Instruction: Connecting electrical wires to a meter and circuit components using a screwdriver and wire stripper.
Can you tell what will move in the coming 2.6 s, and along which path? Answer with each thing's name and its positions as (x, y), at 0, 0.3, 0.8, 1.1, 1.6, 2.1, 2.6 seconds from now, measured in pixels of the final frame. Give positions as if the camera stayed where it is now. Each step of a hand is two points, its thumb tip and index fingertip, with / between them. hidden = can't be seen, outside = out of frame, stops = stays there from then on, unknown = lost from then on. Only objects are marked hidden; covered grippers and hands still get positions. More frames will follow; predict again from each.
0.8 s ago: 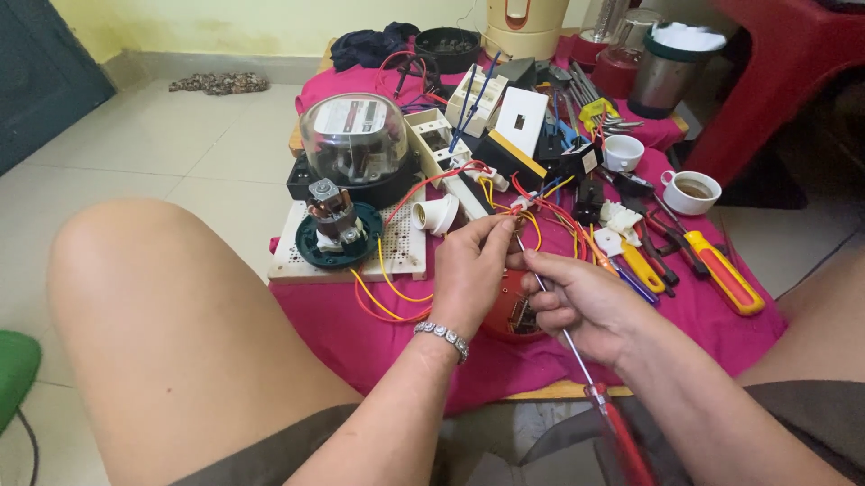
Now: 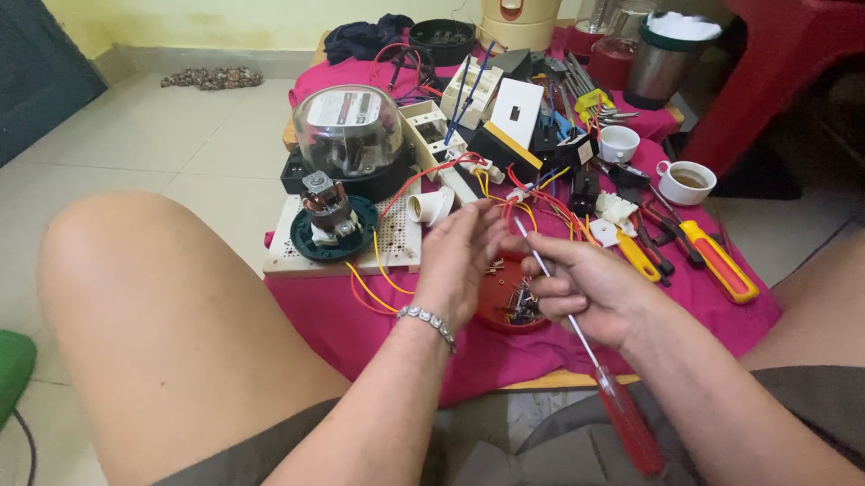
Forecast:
red-handled long screwdriver: (592, 359) (629, 344) (626, 344) (625, 344) (594, 319) (597, 306) (592, 301)
red and yellow motor wires: (380, 297) (380, 297) (380, 297) (374, 292) (370, 285) stops
left hand: (471, 206)/(484, 203) (490, 269)/(494, 264) (498, 305)/(500, 298) (480, 262)/(478, 256) (445, 260)/(456, 257) (455, 256)/(458, 250) (475, 233)/(470, 230)
right hand: (532, 230)/(523, 245) (560, 235)/(544, 244) (556, 247)/(543, 251) (554, 249)/(540, 254) (563, 240)/(561, 227) (570, 229)/(568, 218) (550, 243)/(543, 228)

